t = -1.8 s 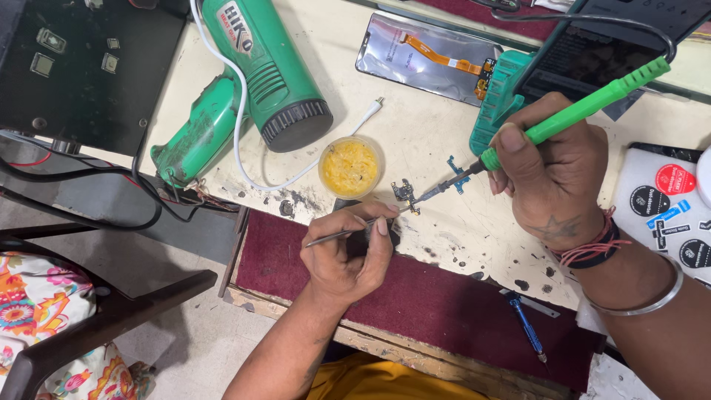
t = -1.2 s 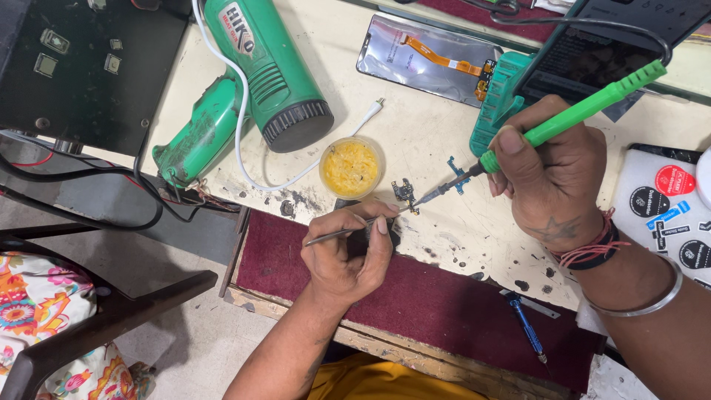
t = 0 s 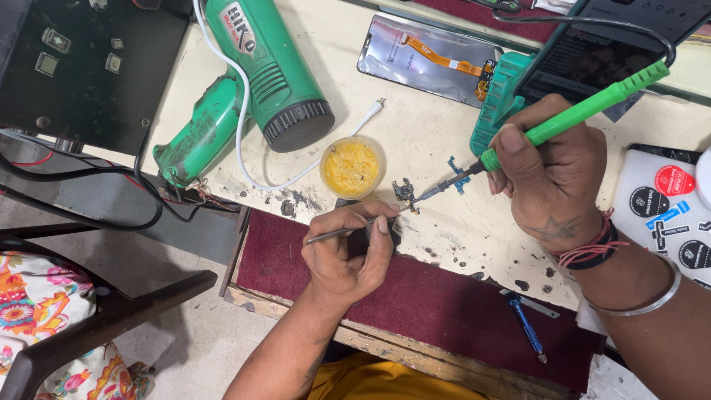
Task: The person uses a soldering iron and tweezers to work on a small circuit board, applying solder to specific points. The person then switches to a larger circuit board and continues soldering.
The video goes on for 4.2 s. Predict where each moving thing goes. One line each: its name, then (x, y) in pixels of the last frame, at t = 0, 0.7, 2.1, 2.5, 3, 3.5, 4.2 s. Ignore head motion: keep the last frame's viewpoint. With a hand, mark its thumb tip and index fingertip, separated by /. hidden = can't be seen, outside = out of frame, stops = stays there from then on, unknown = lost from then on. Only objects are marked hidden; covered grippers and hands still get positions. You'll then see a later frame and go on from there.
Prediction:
metal tweezers: (354, 227) (353, 218) (290, 347) (297, 340) (324, 238) (351, 223) (351, 224)
left hand: (380, 217)/(359, 219) (377, 211)/(359, 207) (283, 366)/(281, 336) (291, 352)/(289, 327) (359, 235)/(334, 228) (375, 215)/(360, 213) (377, 214)/(358, 215)

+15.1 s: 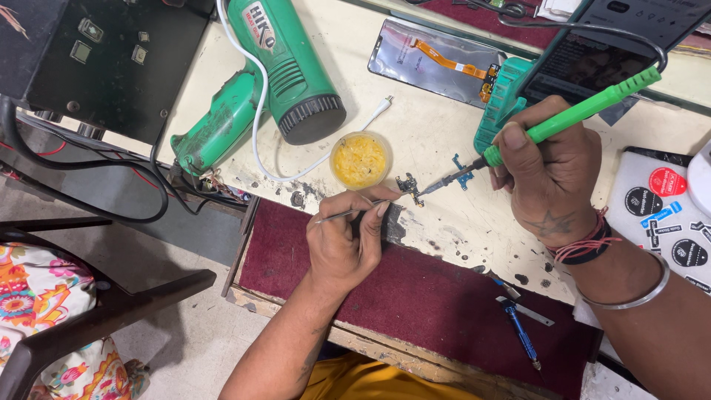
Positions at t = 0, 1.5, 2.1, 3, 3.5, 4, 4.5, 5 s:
green soldering iron: (540, 132) (539, 133) (536, 132) (531, 125) (533, 120) (538, 118) (537, 122) (534, 123)
metal tweezers: (357, 211) (357, 210) (359, 204) (364, 201) (346, 200) (346, 275) (347, 269) (353, 208)
left hand: (383, 204)/(365, 201) (383, 200)/(363, 200) (383, 196)/(365, 197) (383, 193)/(366, 194) (366, 200)/(348, 198) (350, 274)/(332, 279) (365, 260)/(343, 266) (367, 201)/(351, 205)
right hand: (511, 129)/(509, 147) (508, 129)/(507, 147) (519, 123)/(513, 136) (527, 113)/(518, 125) (528, 107)/(521, 119) (534, 102)/(524, 117) (533, 109)/(524, 122) (533, 109)/(522, 120)

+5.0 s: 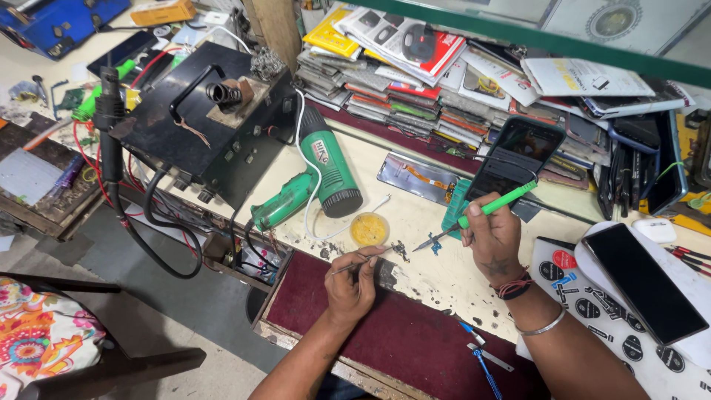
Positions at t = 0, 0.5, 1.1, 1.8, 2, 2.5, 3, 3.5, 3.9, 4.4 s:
metal tweezers: (362, 261) (360, 266) (367, 271) stops
left hand: (372, 257)/(361, 258) (371, 262)/(360, 262) (381, 264)/(368, 265) stops
right hand: (473, 207)/(469, 214) (474, 207)/(474, 214) (465, 211)/(465, 217) (460, 213)/(461, 219) stops

